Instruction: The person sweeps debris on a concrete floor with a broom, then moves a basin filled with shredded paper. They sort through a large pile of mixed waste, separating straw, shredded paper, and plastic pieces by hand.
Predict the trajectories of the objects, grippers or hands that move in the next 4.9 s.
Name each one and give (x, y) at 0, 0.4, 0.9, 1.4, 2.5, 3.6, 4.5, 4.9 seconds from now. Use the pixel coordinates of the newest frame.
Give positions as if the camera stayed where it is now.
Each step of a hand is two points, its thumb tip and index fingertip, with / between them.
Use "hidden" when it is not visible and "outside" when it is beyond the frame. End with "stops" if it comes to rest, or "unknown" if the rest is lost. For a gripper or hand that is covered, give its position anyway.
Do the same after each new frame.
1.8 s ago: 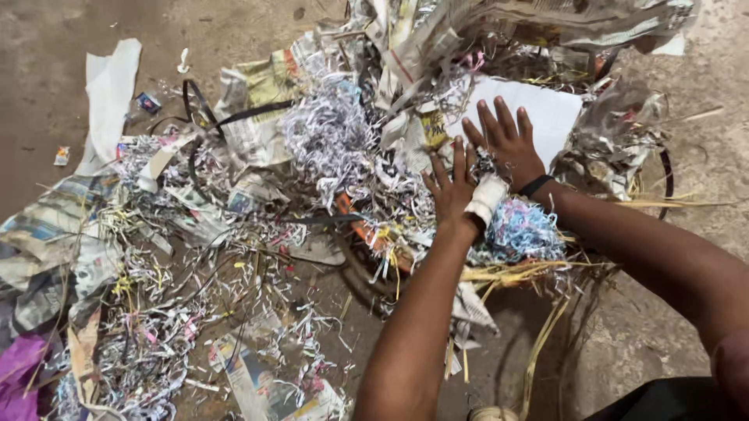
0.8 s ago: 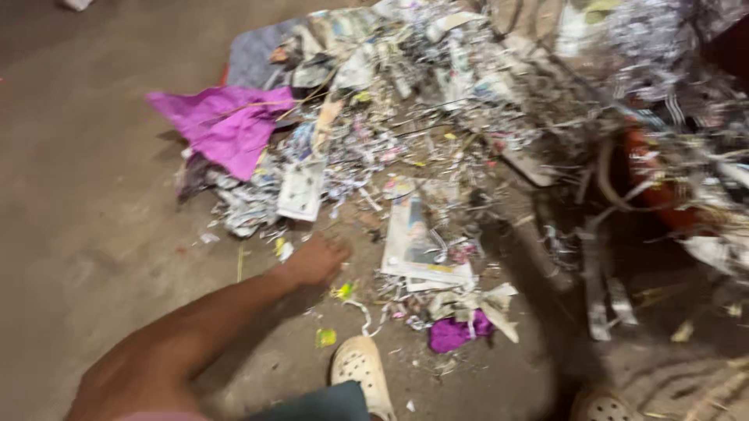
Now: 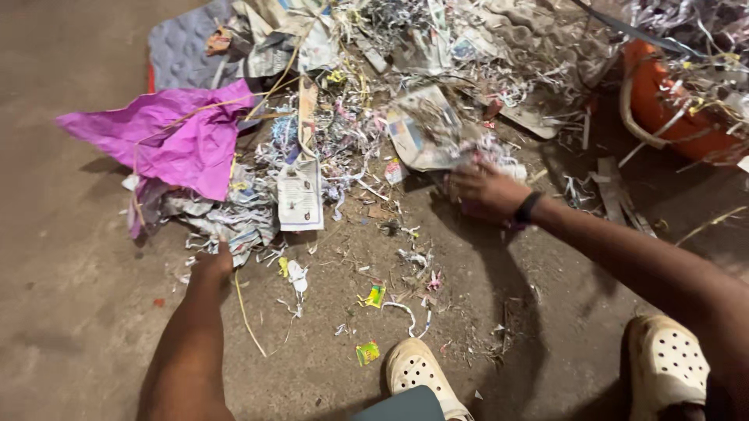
small crumpled purple paper: (495, 232) (490, 202) (481, 164) (659, 224) (455, 156) (541, 144) stops
beige molded pulp tray: (532, 29) (532, 29) (532, 29) (532, 29) (532, 29) (532, 29) (492, 40) (426, 73)
bunch of shredded paper and straw: (345, 117) (345, 117) (344, 117) (352, 108) (362, 102) (360, 102) (342, 87) (335, 106)
left hand: (224, 230)/(195, 251) (245, 200)/(220, 226) (311, 171)/(300, 181) (213, 268)/(193, 282) (382, 166)/(374, 146) (402, 134)/(400, 125) (379, 120)/(373, 113) (397, 90)/(400, 86)
right hand: (461, 213)/(439, 194) (487, 206)/(507, 171) (496, 174)/(501, 159) (633, 233)/(639, 235) (445, 158)/(449, 138) (544, 97)/(563, 107) (480, 113)/(477, 103) (441, 170)/(430, 155)

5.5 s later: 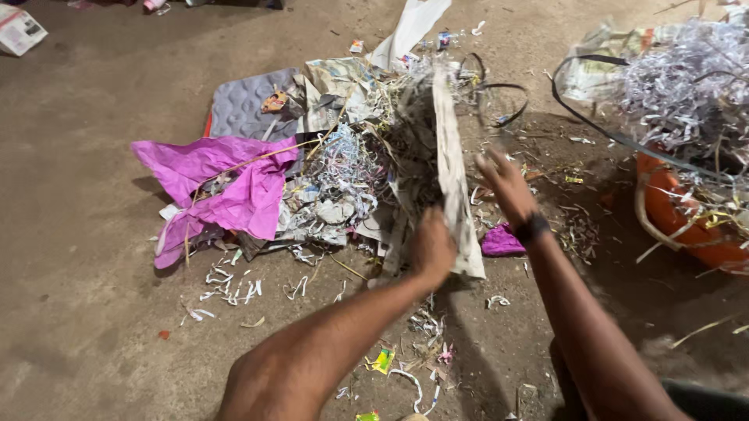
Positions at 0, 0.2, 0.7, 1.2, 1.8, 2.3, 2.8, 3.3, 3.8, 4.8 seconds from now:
beige molded pulp tray: (448, 175) (440, 149) (518, 22) outside (491, 126) (475, 70) (432, 147) (522, 224) (435, 234) (472, 232)
bunch of shredded paper and straw: (357, 175) (357, 175) (357, 175) (357, 175) (389, 201) (364, 241) (359, 250) (367, 245) (347, 235) (419, 199)
left hand: (442, 232)/(444, 222) (497, 251)/(495, 233) (507, 262)/(500, 233) (485, 265)/(483, 258) (467, 277)/(465, 263) (390, 295)/(392, 289) (250, 237)/(228, 227) (281, 235)/(263, 232) (326, 214)/(316, 225) (407, 186)/(403, 184)
right hand: (474, 169)/(489, 150) (451, 178)/(456, 165) outside outside/(460, 0) (472, 125)/(450, 135) (473, 41)/(432, 42) (454, 100)/(428, 94) (558, 196)/(543, 183) (448, 213)/(441, 205) (460, 206)/(453, 193)

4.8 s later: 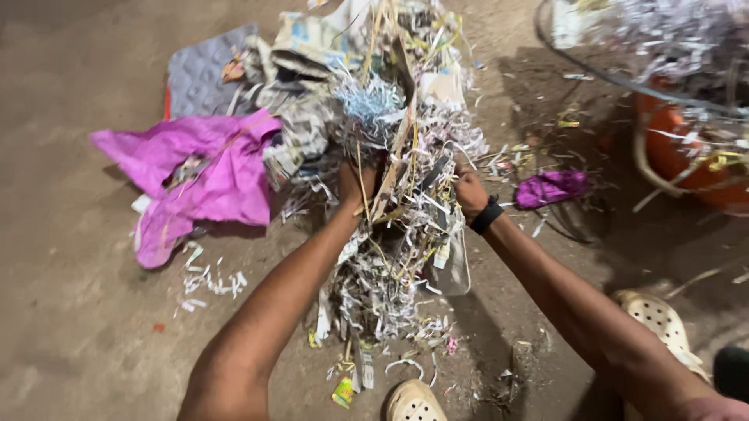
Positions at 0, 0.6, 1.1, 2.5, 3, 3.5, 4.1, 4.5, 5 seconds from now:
beige molded pulp tray: (451, 199) (720, 122) outside hidden hidden hidden hidden hidden hidden
bunch of shredded paper and straw: (398, 164) outside outside outside outside hidden hidden hidden hidden
folded newspaper strip: hidden hidden hidden hidden (350, 310) (350, 310) (371, 267) (387, 113) (360, 189)
left hand: (383, 151)/(379, 149) outside outside outside (466, 173)/(503, 150) (240, 257)/(243, 231) (260, 238)/(255, 221) (279, 224)/(273, 214) (309, 187)/(299, 181)
right hand: (443, 167)/(435, 153) outside outside outside outside (420, 51)/outside (368, 275)/(344, 277) (382, 148)/(385, 126) (373, 188)/(398, 195)

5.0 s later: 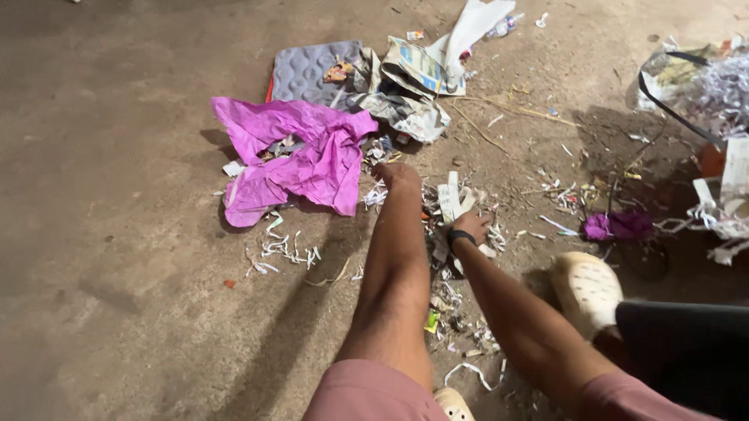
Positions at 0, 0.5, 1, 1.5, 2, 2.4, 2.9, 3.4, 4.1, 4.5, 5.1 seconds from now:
large magenta paper sheet: (298, 158) (298, 158) (298, 158) (298, 158) (308, 157) (321, 137) (375, 106) (366, 102) (371, 118) (389, 103) (444, 147)
long white sheet: (472, 33) (472, 33) (472, 33) (472, 33) (472, 33) (472, 33) (472, 33) (437, 71) (398, 78) (383, 90) (424, 128)
crumpled newspaper sheet: (412, 88) (412, 88) (412, 88) (412, 88) (416, 87) (393, 121) (416, 164) (405, 163) (418, 180) (433, 167) (456, 200)
folded newspaper strip: (451, 196) (469, 110) outside outside (450, 15) hidden hidden hidden hidden hidden hidden
left hand: (408, 185)/(395, 179) (327, 207)/(323, 204) (283, 139)/(276, 130) (279, 123)/(252, 128) (301, 161)/(271, 179) (349, 130)/(322, 141) (399, 137)/(386, 137) (383, 137)/(372, 137) (379, 108)/(373, 122) (428, 121)/(407, 127) (431, 200)/(380, 172)
right hand: (466, 197)/(484, 208) (464, 131)/(462, 124) outside outside (467, 32)/(457, 19) (396, 123)/(380, 108) (429, 161)/(427, 167) (431, 98)/(445, 78) (393, 134)/(393, 97) (418, 117)/(414, 112) (483, 149)/(477, 146)

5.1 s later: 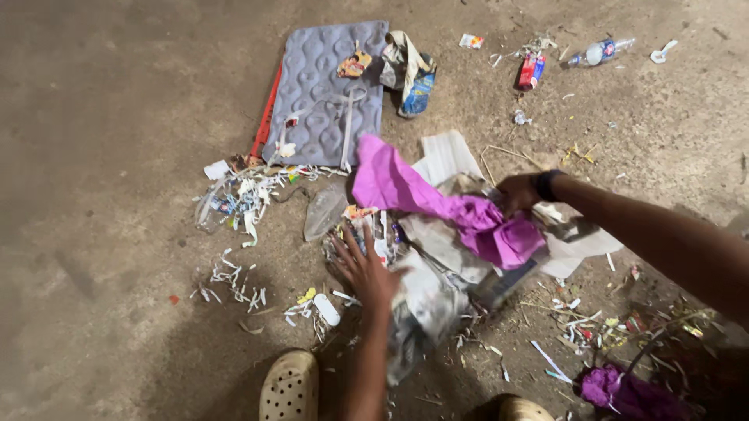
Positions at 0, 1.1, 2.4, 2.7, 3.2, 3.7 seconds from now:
large magenta paper sheet: (451, 208) (699, 116) outside outside outside hidden
long white sheet: (451, 161) outside hidden hidden hidden hidden
crumpled newspaper sheet: (451, 269) (690, 247) outside outside outside hidden
left hand: (414, 267)/(361, 222) (684, 128)/(662, 106) outside outside (677, 182)/outside (259, 64)/(272, 40)
right hand: (499, 223)/(497, 212) (731, 199)/(743, 187) outside outside outside outside

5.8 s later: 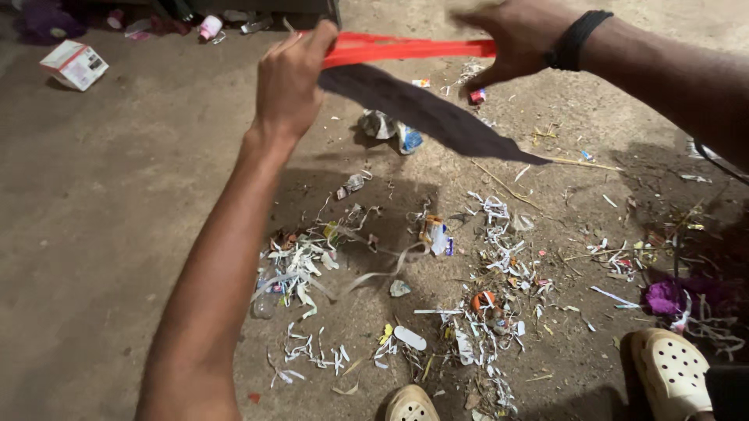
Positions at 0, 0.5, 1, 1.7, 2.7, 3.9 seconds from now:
gray molded tray with red edge: (421, 94) (369, 68) (392, 62) (440, 159) (405, 207) (680, 177)
small newspaper wad with blue print: (391, 129) (391, 129) (391, 129) (391, 129) (339, 198) outside
right hand: (465, 96)/(455, 14) (399, 59)/(392, 44) (405, 62)/(404, 53) (449, 129)/(450, 101) (399, 185)/(405, 169) outside

